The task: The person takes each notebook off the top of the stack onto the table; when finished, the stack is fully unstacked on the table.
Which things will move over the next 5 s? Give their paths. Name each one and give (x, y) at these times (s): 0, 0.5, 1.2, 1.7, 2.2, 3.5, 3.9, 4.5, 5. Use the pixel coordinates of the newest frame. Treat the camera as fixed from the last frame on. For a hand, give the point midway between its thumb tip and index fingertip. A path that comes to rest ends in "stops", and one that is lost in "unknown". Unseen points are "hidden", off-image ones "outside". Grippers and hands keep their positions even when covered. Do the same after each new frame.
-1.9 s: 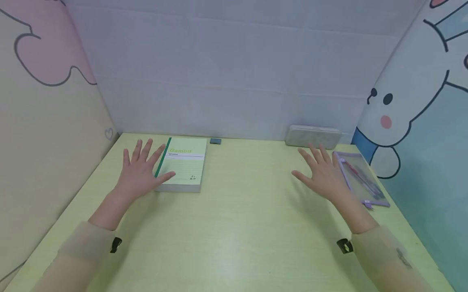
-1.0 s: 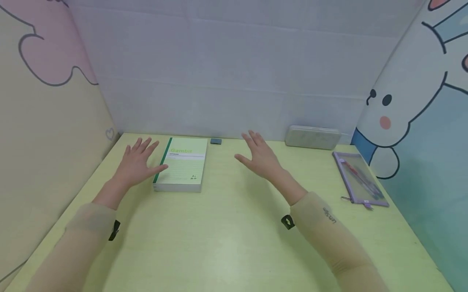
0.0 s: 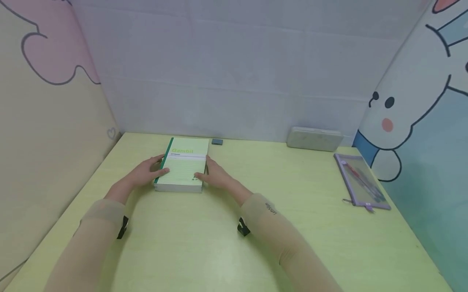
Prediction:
green Gambit notebook: (184, 161) (185, 160) (189, 161) (199, 158) (223, 156) (233, 168) stops
left hand: (165, 161) (166, 161) (171, 162) (180, 157) (204, 152) (219, 168) (218, 165) (196, 155) (173, 157)
right hand: (201, 164) (201, 164) (204, 163) (214, 159) (238, 153) (246, 169) (247, 166) (236, 158) (217, 160)

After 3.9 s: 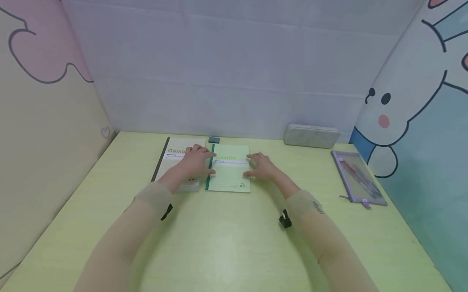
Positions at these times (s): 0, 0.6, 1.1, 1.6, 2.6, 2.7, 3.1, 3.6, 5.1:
beige Gambit notebook: (180, 161) (180, 161) (180, 161) (180, 161) (187, 159) (187, 158) (194, 153) (208, 144) (278, 156)
left hand: (214, 164) (192, 154) (169, 156) (162, 161) (164, 159) (164, 158) (172, 151) (187, 143) (257, 158)
right hand: (244, 165) (233, 157) (213, 159) (197, 166) (197, 169) (198, 169) (206, 161) (222, 150) (291, 158)

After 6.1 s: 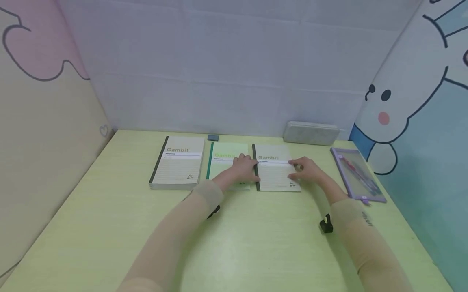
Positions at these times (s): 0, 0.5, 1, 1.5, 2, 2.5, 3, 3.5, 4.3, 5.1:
beige Gambit notebook: (178, 160) (178, 160) (178, 160) (178, 160) (178, 160) (178, 160) (178, 160) (179, 159) (185, 154) (207, 138)
left hand: (258, 171) (254, 165) (237, 158) (203, 147) (174, 145) (164, 152) (163, 158) (163, 159) (164, 149) (186, 135)
right hand: (288, 168) (284, 157) (269, 145) (241, 139) (214, 148) (200, 157) (194, 164) (195, 166) (200, 160) (223, 141)

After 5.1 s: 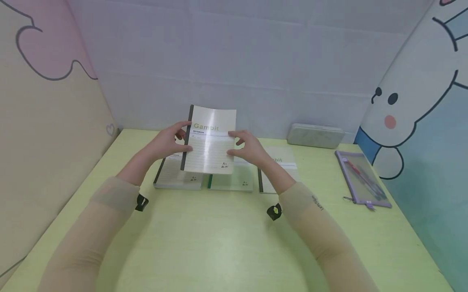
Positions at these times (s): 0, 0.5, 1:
beige Gambit notebook: (210, 140) (238, 133) (274, 132)
left hand: (190, 135) (218, 128) (253, 130)
right hand: (226, 142) (255, 136) (291, 135)

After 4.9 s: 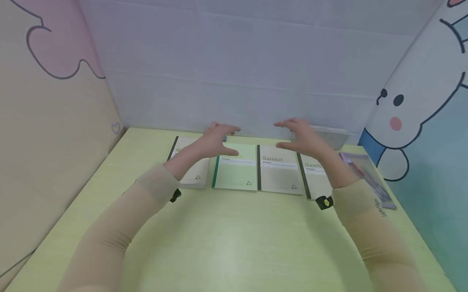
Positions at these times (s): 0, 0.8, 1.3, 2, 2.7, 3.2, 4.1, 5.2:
beige Gambit notebook: (188, 161) (188, 161) (188, 161) (187, 160) (190, 156) (190, 166) (175, 215) (168, 227)
left hand: (239, 142) (183, 147) (172, 154) (172, 157) (172, 150) (172, 158) (160, 200) (155, 208)
right hand: (275, 136) (223, 152) (205, 163) (201, 169) (204, 163) (207, 167) (197, 216) (194, 215)

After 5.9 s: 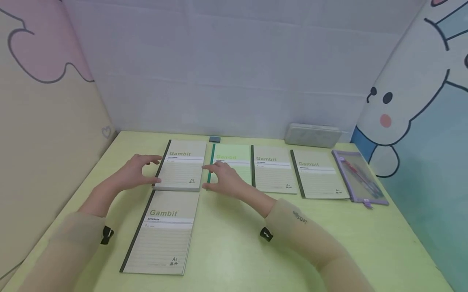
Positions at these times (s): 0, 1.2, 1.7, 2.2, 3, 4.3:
beige Gambit notebook: (181, 163) (182, 163) (182, 162) (182, 163) (187, 158) (213, 167)
left hand: (160, 169) (166, 164) (166, 163) (166, 163) (168, 153) (197, 159)
right hand: (201, 177) (195, 172) (195, 173) (195, 173) (201, 163) (227, 168)

